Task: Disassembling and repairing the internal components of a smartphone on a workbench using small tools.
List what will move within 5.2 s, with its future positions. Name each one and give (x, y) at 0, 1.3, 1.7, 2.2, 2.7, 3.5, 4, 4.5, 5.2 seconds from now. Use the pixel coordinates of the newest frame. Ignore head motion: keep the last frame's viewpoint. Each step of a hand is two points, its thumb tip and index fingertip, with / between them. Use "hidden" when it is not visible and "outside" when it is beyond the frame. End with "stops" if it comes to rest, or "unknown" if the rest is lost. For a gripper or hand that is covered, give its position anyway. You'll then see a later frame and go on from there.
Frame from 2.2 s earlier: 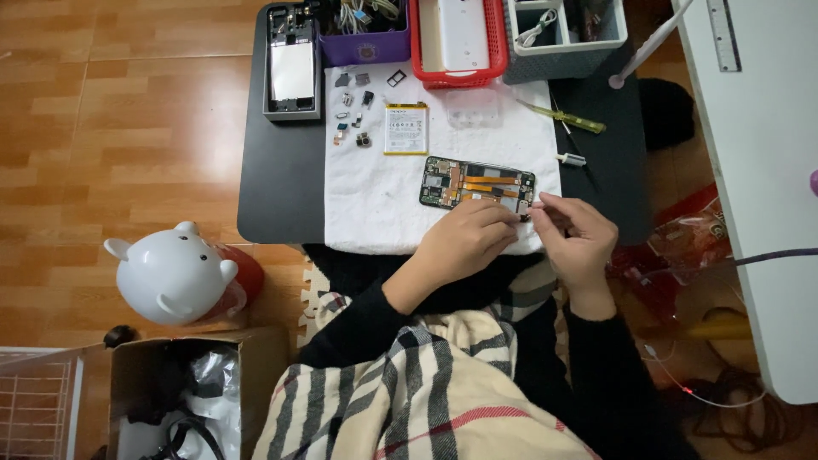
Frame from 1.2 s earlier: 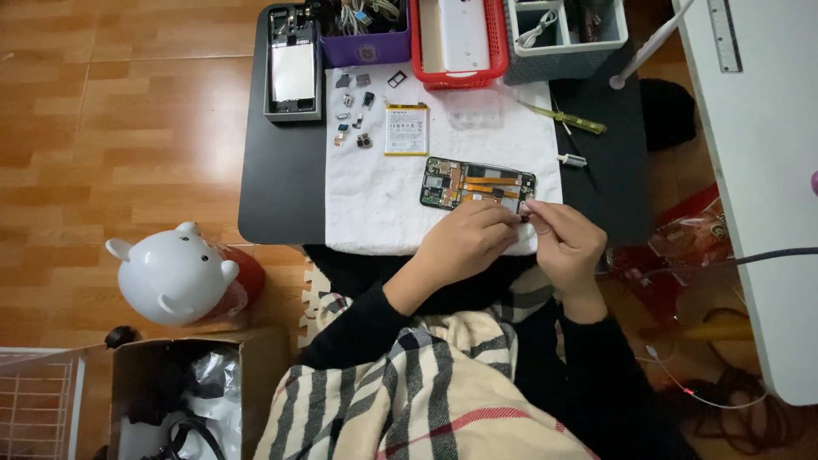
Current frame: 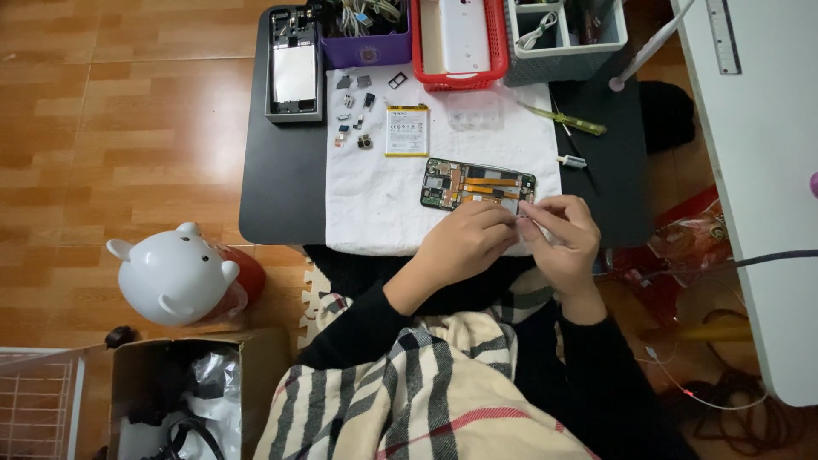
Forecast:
small thin screwdriver: (537, 222) (537, 213) (542, 215) (548, 215) (548, 215) (548, 216) (500, 198) (433, 182) (437, 187)
left hand: (515, 236)/(512, 234) (512, 237)/(513, 234) (515, 236)/(513, 234) (520, 229)/(525, 231) (529, 235)/(526, 233) (520, 232)/(514, 228) (374, 198)/(376, 200) (391, 205)/(393, 206) (392, 209)/(394, 206)
right hand: (519, 217)/(522, 202) (546, 205)/(541, 194) (556, 203)/(552, 195) (571, 201)/(565, 193) (570, 201)/(564, 193) (567, 203)/(562, 193) (496, 199)/(506, 188) (423, 173)/(425, 170) (433, 174)/(433, 176)

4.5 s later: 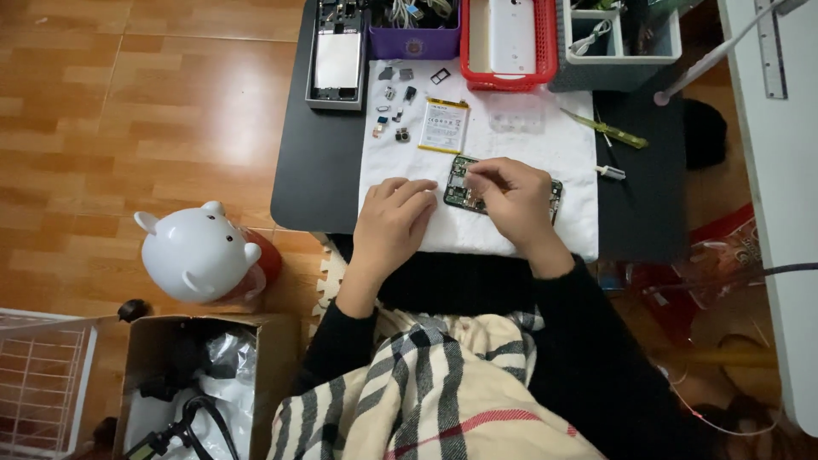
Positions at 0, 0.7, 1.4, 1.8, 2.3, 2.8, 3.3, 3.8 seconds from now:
left hand: (429, 202)/(432, 204) (430, 206)/(432, 204) (431, 205)/(434, 203) (431, 205)/(435, 203) (430, 205)/(434, 202) (431, 205)/(435, 203) (428, 203)/(430, 201) (447, 156)/(448, 156)
right hand: (465, 173)/(468, 170) (477, 175)/(476, 177) (467, 187)/(457, 191) (467, 179)/(464, 172) (465, 182)/(465, 171) (462, 187)/(456, 165) (464, 184)/(454, 167) (470, 183)/(457, 175)

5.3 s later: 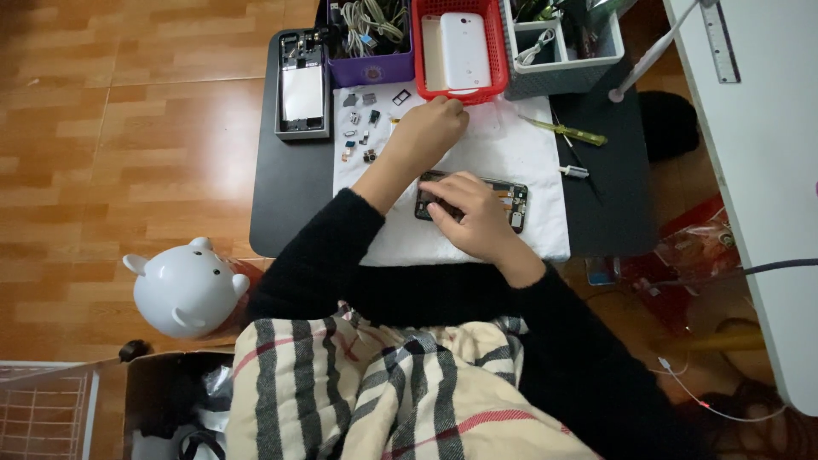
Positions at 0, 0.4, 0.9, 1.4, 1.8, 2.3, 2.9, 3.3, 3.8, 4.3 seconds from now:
small thin screwdriver: hidden hidden (430, 193) (433, 196) (430, 196) (429, 197) (435, 190) (439, 179) (452, 174) (463, 174)
left hand: (439, 130)/(455, 124) (439, 128)/(458, 120) (410, 204)/(418, 189) (421, 210)/(423, 198) (421, 211)/(426, 201) (420, 211)/(425, 203) (421, 211)/(426, 202) (434, 208)/(431, 201) (440, 205)/(434, 195) (440, 209)/(436, 195)
right hand: (429, 203)/(418, 187) (430, 203)/(418, 188) (435, 190)/(422, 184) (437, 191)/(427, 178) (431, 192)/(423, 184) (429, 198)/(419, 186) (443, 184)/(431, 170) (448, 182)/(438, 170) (470, 173)/(460, 156) (476, 172)/(469, 153)

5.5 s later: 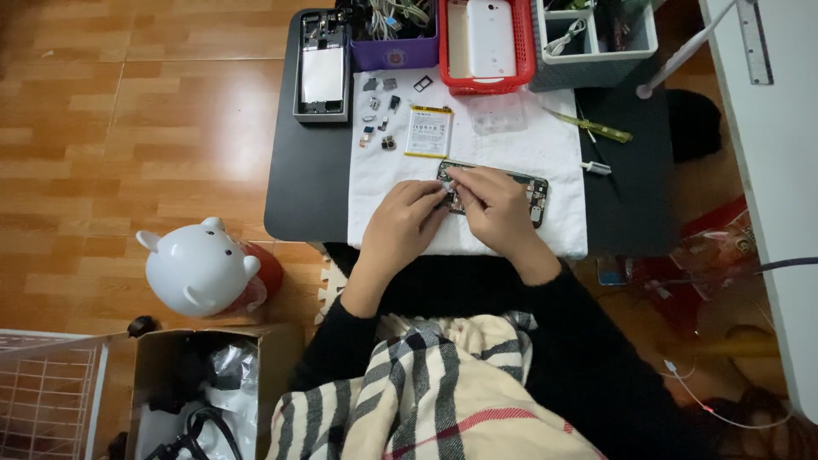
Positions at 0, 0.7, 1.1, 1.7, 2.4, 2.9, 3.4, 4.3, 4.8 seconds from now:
small thin screwdriver: (454, 187) (449, 188) (452, 187) (453, 188) (468, 166) (482, 166) (544, 166) (562, 129) (474, 179)
left hand: (443, 208)/(445, 193) (444, 209)/(445, 193) (444, 209)/(445, 192) (445, 209)/(445, 194) (450, 200)/(449, 190) (449, 189)/(450, 187) (473, 120)/(478, 114) (477, 108)/(476, 110) (478, 118)/(478, 115)
right hand: (457, 182)/(447, 171) (445, 189)/(439, 176) (458, 182)/(440, 173) (459, 182)/(445, 173) (490, 167)/(475, 158) (500, 164)/(485, 153) (554, 165)/(554, 147) (568, 107)/(572, 83) (462, 173)/(461, 167)

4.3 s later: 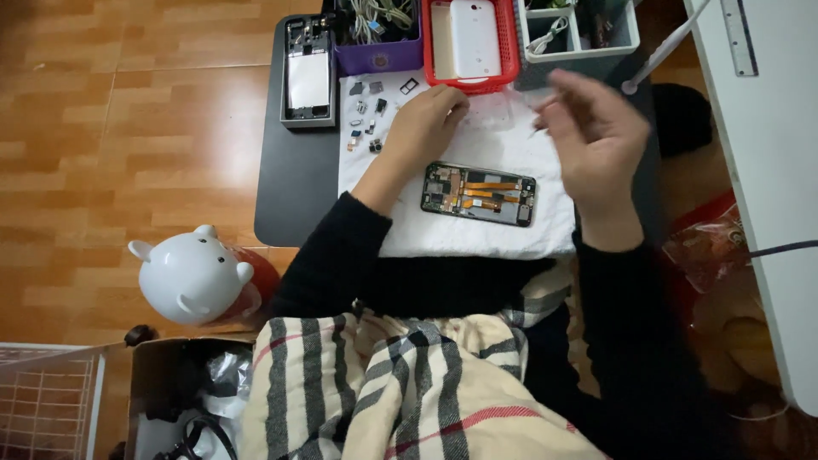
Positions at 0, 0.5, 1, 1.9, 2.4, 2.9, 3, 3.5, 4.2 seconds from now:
small thin screwdriver: (542, 128) (460, 180) (499, 167) (509, 159) hidden hidden hidden hidden hidden
left hand: (462, 109)/(461, 111) (464, 119)/(463, 116) (472, 114)/(474, 111) (473, 115)/(469, 115) (460, 105)/(451, 100) (461, 124)/(462, 118) (452, 124)/(460, 113) (454, 121)/(457, 117) (464, 106)/(469, 109)
right hand: (547, 106)/(549, 82) (447, 174)/(446, 168) (490, 152)/(490, 144) (514, 144)/(507, 133) (500, 104)/(487, 103) (473, 121)/(465, 114) (475, 121)/(468, 116) (470, 121)/(476, 119) (471, 101)/(473, 106)

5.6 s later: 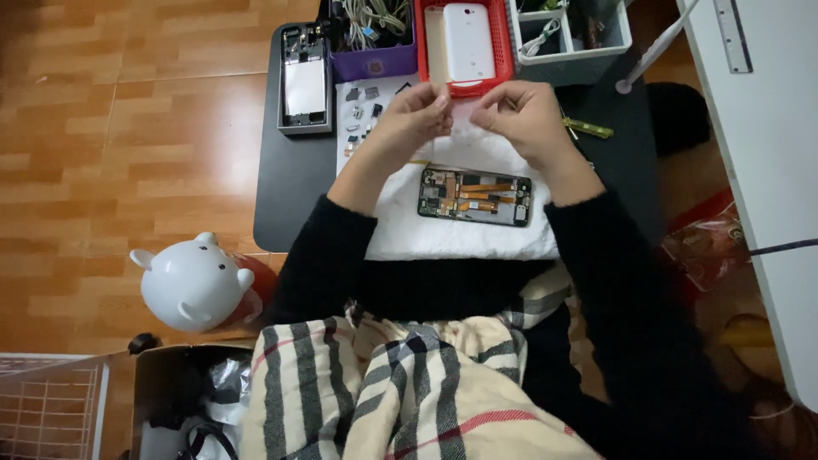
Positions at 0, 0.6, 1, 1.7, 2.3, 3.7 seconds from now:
left hand: (449, 102)/(447, 110) (449, 125)/(449, 125) (451, 128)/(451, 128) (444, 130)/(452, 124) (457, 130)/(461, 130) (444, 143)/(459, 131)
right hand: (468, 115)/(476, 110) (472, 144)/(474, 144) (470, 124)/(471, 119) (466, 122)/(470, 118) stops

